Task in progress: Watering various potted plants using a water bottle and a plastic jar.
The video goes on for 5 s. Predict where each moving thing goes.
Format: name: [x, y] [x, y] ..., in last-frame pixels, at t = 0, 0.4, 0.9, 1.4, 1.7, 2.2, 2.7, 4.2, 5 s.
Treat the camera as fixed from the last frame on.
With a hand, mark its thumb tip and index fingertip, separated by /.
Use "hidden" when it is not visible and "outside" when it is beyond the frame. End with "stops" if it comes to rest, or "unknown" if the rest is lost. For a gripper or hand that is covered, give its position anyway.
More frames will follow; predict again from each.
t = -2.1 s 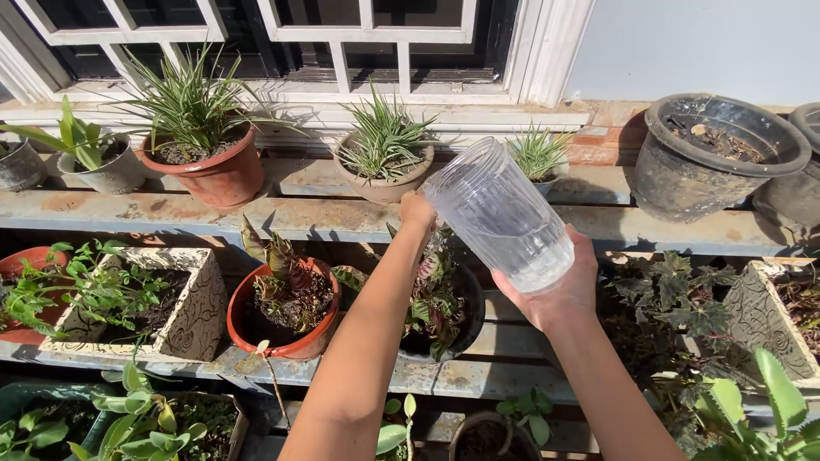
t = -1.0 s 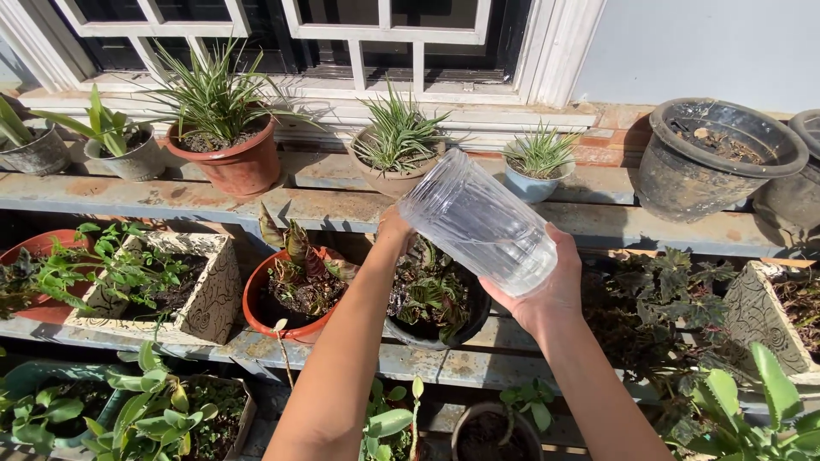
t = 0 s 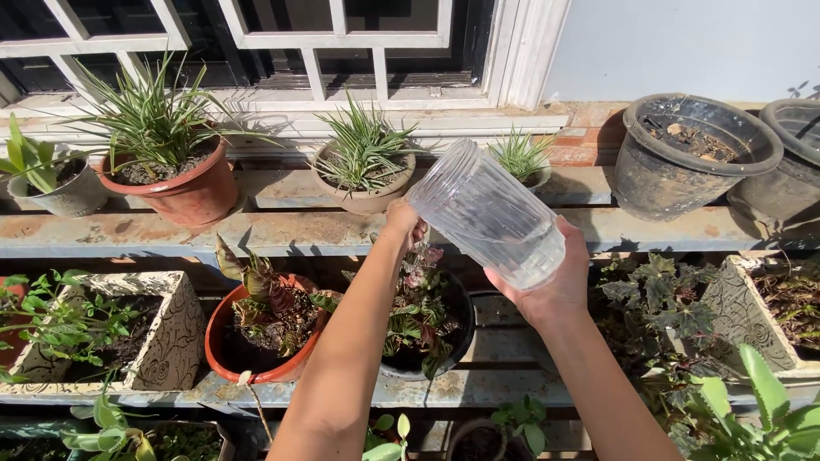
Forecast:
clear ribbed plastic jar: [488, 215] [513, 232] [501, 252] [490, 255] [502, 247] [608, 248] outside [816, 251] outside
left hand: [430, 197]/[432, 205] [448, 231]/[449, 234] [443, 234]/[447, 230] [407, 234]/[406, 239] [434, 227]/[436, 231] [515, 225]/[509, 227] [702, 220]/[679, 246] [627, 222]/[634, 227] [677, 211]/[671, 221]
right hand: [564, 219]/[525, 213] [592, 239]/[553, 230] [580, 257]/[534, 243] [569, 261]/[529, 253] [583, 260]/[539, 250] [689, 287]/[622, 262] outside outside outside

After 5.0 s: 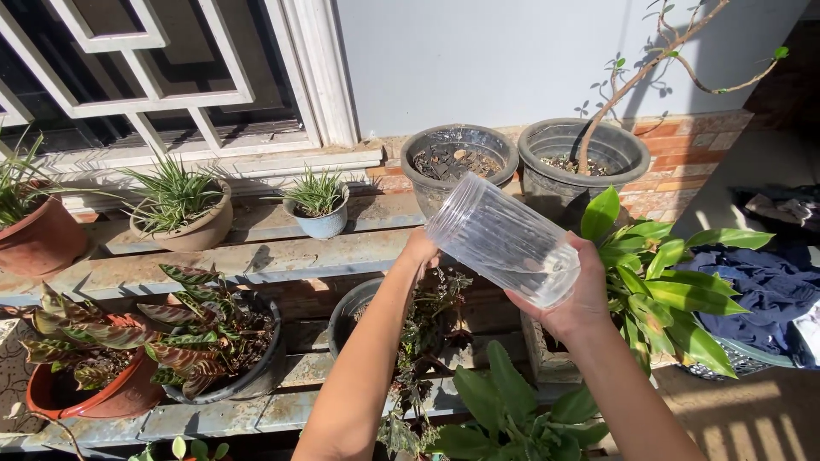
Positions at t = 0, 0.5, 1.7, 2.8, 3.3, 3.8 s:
clear ribbed plastic jar: [504, 241] [491, 260] [493, 310] [496, 268] [480, 231] [442, 272]
left hand: [449, 231]/[448, 240] [433, 263]/[430, 270] [423, 397]/[406, 378] [421, 242]/[410, 244] [428, 226]/[423, 242] [386, 287]/[386, 286]
right hand: [572, 235]/[538, 233] [563, 252]/[526, 249] [571, 315]/[528, 305] [568, 260]/[539, 253] [541, 222]/[517, 225] [495, 261]/[479, 263]

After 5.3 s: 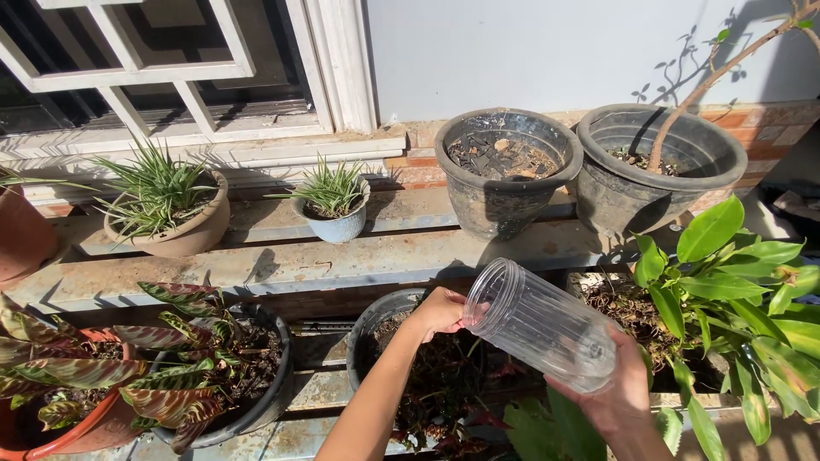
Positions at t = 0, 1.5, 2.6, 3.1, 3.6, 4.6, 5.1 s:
clear ribbed plastic jar: [541, 325] [496, 301] [574, 326] outside outside outside outside
left hand: [486, 305]/[477, 314] [442, 279]/[430, 288] [523, 267]/[524, 289] [703, 398]/[717, 418] outside outside outside
right hand: [611, 328]/[581, 318] [565, 300]/[543, 293] [651, 363]/[587, 346] outside outside outside outside

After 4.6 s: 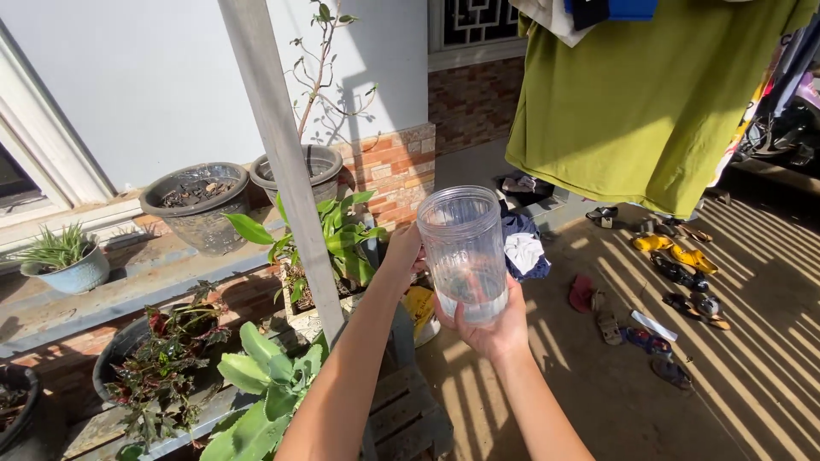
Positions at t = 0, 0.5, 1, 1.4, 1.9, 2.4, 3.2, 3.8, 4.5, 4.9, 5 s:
clear ribbed plastic jar: [464, 254] [415, 195] [378, 178] [364, 174] [356, 152] [333, 144] [313, 131] [327, 139] [295, 130] stops
left hand: [422, 220]/[429, 235] [370, 179]/[377, 192] [332, 183]/[340, 187] [313, 194]/[321, 197] [276, 203]/[281, 219] [251, 227]/[255, 238] [241, 220]/[241, 229] [282, 230]/[261, 232] [211, 226]/[203, 233] [188, 223]/[184, 233] [204, 219]/[191, 224]
right hand: [502, 273]/[467, 269] [445, 199]/[416, 206] [410, 173]/[385, 188] [399, 159]/[379, 176] [380, 127]/[364, 144] [354, 112]/[333, 129] [335, 97]/[317, 115] [347, 104]/[329, 127] [326, 98]/[305, 114] [311, 98]/[297, 117] [313, 99]/[296, 115]

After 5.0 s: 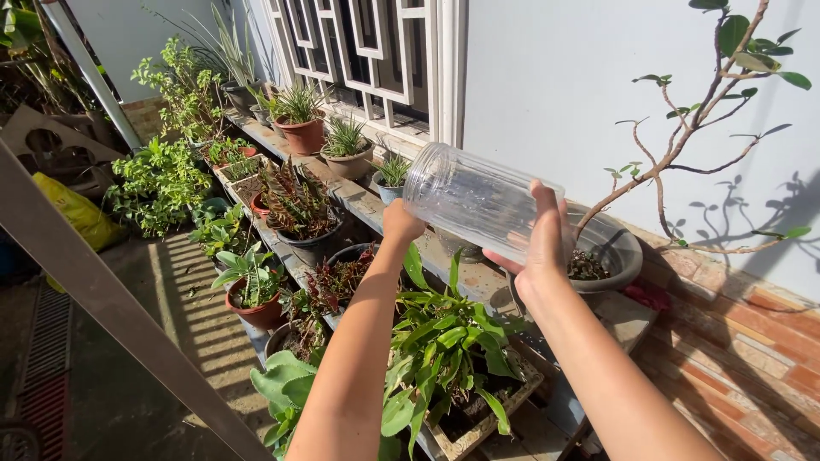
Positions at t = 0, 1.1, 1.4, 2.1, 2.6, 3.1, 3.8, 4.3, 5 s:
clear ribbed plastic jar: [483, 205] [549, 253] [575, 311] [569, 338] [551, 303] [582, 348] [525, 333] [524, 354] outside
left hand: [426, 221]/[417, 217] [477, 269]/[476, 279] [510, 307]/[513, 316] [502, 325]/[502, 323] [476, 313]/[487, 316] [495, 355]/[490, 349] [460, 362]/[466, 359] [480, 372]/[490, 370] outside
right hand: [532, 182]/[535, 188] [630, 243]/[606, 250] [656, 315]/[613, 326] [631, 327]/[610, 330] [606, 288]/[591, 292] [643, 335]/[626, 343] [546, 316]/[585, 285] [559, 341]/[579, 317] outside

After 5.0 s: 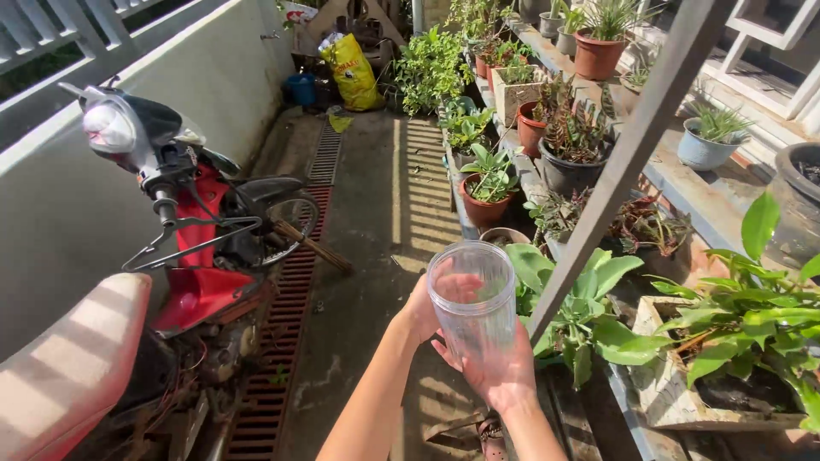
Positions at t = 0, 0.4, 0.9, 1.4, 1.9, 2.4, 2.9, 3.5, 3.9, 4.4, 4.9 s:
clear ribbed plastic jar: [474, 302] [350, 225] [331, 148] [316, 100] [317, 64] [302, 45] [297, 30] [295, 38] [298, 51] [308, 71] [305, 84]
small water bottle with blue label: hidden hidden hidden hidden [301, 74] [301, 74] [301, 74] [301, 74] [301, 74] [305, 90] [297, 92]
left hand: [449, 259]/[479, 281] [289, 188]/[342, 202] [289, 112]/[318, 137] [285, 66]/[302, 89] [295, 40]/[303, 59] [286, 31]/[291, 44] [285, 23]/[288, 31] [284, 31]/[288, 36] [291, 47]/[292, 52] [309, 93]/[300, 92] [297, 91]/[294, 90]
right hand: [516, 312]/[464, 304] [388, 226]/[360, 241] [355, 152]/[345, 168] [338, 105]/[331, 116] [330, 65]/[329, 80] [313, 40]/[316, 54] [306, 23]/[308, 34] [302, 33]/[304, 41] [300, 44]/[304, 49] [312, 71]/[313, 68] [310, 85]/[303, 79]

